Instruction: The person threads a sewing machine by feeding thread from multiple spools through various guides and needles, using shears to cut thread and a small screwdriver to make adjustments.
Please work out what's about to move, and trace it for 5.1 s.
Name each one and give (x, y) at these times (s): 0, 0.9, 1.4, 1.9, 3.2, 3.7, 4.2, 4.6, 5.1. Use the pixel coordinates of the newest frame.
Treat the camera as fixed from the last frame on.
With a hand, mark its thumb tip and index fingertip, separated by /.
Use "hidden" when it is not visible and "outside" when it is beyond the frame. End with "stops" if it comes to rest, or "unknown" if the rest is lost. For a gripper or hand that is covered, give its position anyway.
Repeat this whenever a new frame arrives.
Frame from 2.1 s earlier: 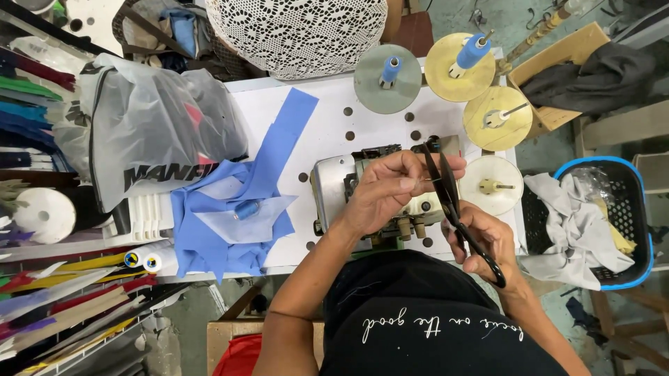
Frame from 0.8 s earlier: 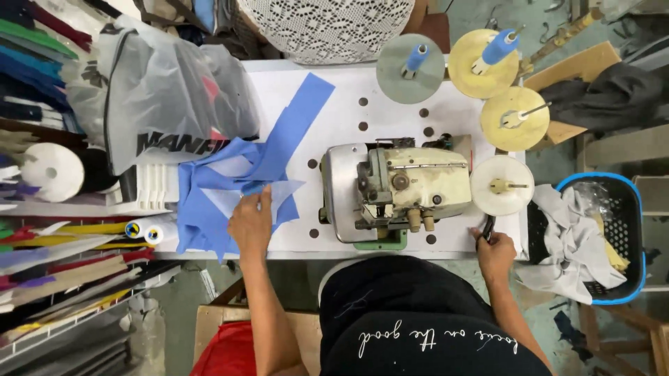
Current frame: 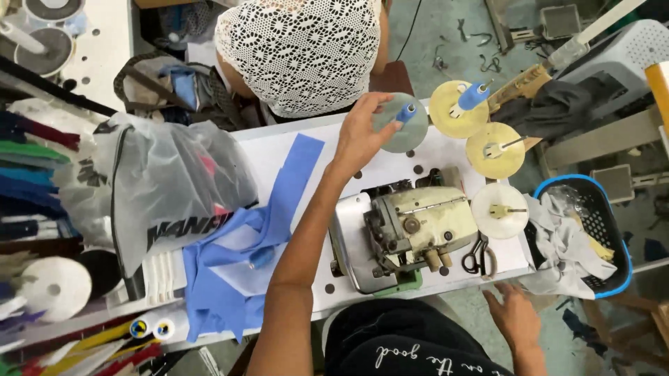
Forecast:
left hand: (399, 126)/(393, 100) (409, 96)/(410, 99) (400, 161)/(401, 160) (389, 165)/(390, 169) (352, 93)/(352, 90) (399, 132)/(418, 104) (404, 133)/(402, 113) (383, 129)/(382, 127) (406, 138)/(389, 125)
right hand: (483, 292)/(494, 287) (446, 242)/(437, 228) (423, 169)/(412, 160) (394, 176)/(390, 157) (419, 187)/(411, 188) (417, 198)/(408, 198) (419, 206)/(411, 207) (433, 214)/(425, 218) (422, 213)/(414, 216)

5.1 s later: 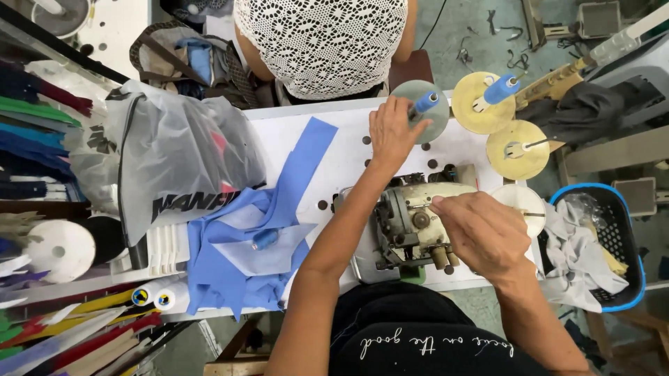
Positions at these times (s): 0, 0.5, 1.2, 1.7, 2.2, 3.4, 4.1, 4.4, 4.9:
left hand: (425, 124)/(409, 109) (391, 121)/(390, 122) (355, 112)/(356, 113) (275, 118)/(277, 118) (388, 153)/(375, 110) (373, 146)/(375, 151) (364, 147)/(365, 143) (358, 145)/(360, 145) (345, 158)/(352, 158)
right hand: (440, 200)/(431, 202) (446, 184)/(438, 190) (398, 105)/(395, 104) (404, 102)/(407, 103) (409, 130)/(404, 134) (398, 118)/(397, 117) (407, 109)/(389, 108) (385, 125)/(382, 127) (418, 79)/(412, 78)

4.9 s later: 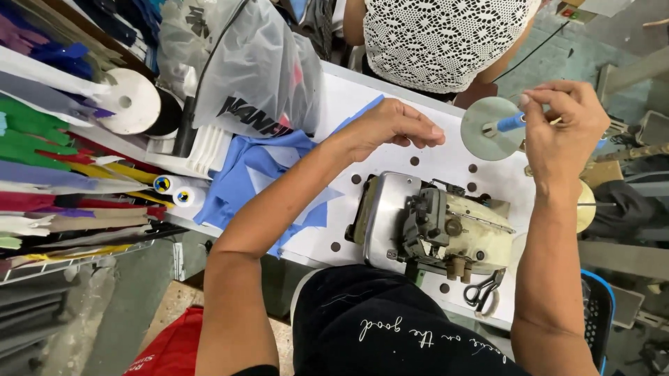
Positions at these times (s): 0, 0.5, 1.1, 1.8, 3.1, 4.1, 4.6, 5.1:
left hand: (439, 135)/(440, 139) (440, 138)/(440, 144) (425, 140)/(419, 143) (415, 135)/(411, 139) (403, 132)/(402, 133) (405, 128)/(406, 128) (402, 128)/(402, 130) (399, 127)/(400, 131)
right hand: (527, 95)/(525, 91) (516, 112)/(499, 103) (464, 140)/(449, 129) (454, 130)/(444, 122) (468, 115)/(472, 113) (433, 138)/(445, 124) (456, 130)/(462, 129) (448, 130)/(451, 134)

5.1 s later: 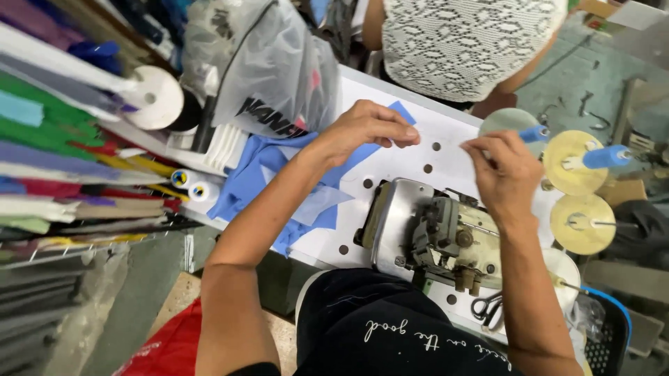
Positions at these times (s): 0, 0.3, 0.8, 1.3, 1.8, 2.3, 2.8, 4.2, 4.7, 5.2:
left hand: (415, 134)/(415, 138) (414, 138)/(415, 139) (412, 139)/(412, 142) (408, 139)/(409, 141) (433, 157)/(432, 165) (442, 157)/(448, 165) (457, 178)/(472, 160) (446, 161)/(452, 164) (448, 166)/(452, 154) (452, 173)/(453, 175)
right hand: (464, 140)/(467, 144) (487, 132)/(492, 138) (519, 122)/(522, 128) (516, 125)/(520, 130) (454, 178)/(446, 143) (449, 174)/(447, 173) (456, 172)/(457, 172) (459, 164)/(465, 157) (464, 164)/(463, 166) (455, 173)/(457, 179)

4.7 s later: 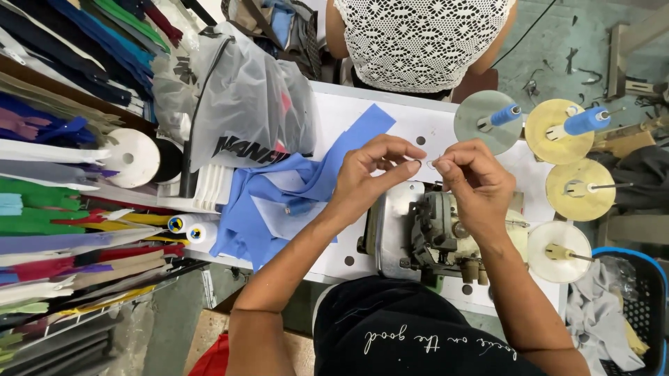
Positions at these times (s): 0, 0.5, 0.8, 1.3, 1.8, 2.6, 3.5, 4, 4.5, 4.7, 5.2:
blue thread spool: (299, 207) (299, 207) (299, 207) (299, 207) (299, 207) (299, 207) (299, 207) (299, 207) (283, 197) (299, 241) (667, 293)
left hand: (419, 167)/(422, 154) (425, 173)/(426, 175) (419, 171)/(422, 171) (422, 169)/(423, 161) (411, 158)/(414, 158) (393, 126)/(393, 130) (323, 179)/(319, 169) (327, 228)/(333, 213) (303, 202)/(289, 195) (310, 230)/(293, 227) (662, 310)/outside
right hand: (440, 159)/(439, 161) (432, 170)/(436, 175) (432, 166)/(434, 164) (435, 168)/(434, 173) (432, 168)/(433, 168) (414, 189)/(426, 163) (624, 262)/(619, 255) (587, 258)/(587, 257) (605, 247)/(599, 242) outside/(666, 250) (657, 305)/(665, 275)

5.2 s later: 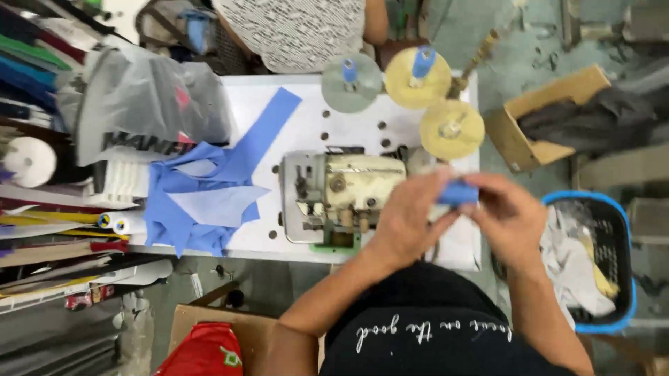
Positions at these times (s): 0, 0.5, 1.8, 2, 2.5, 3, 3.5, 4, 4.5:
blue thread spool: (457, 193) (516, 185) (568, 188) (593, 169) (565, 163) (543, 167) (544, 179) (521, 181) (563, 142)
left hand: (458, 210)/(441, 179) (521, 208)/(514, 157) (529, 151)/(532, 152) (532, 208)/(537, 207) (547, 188)/(550, 169) (538, 175)/(542, 156) (539, 175)/(546, 169) (519, 154)/(524, 159) (499, 204)/(502, 187)
right hand: (463, 209)/(470, 180) (506, 199)/(528, 171) (566, 195)/(565, 162) (599, 172)/(598, 143) (566, 169)/(570, 138) (542, 178)/(548, 147) (554, 180)/(543, 151) (521, 198)/(520, 156) (541, 154)/(565, 119)

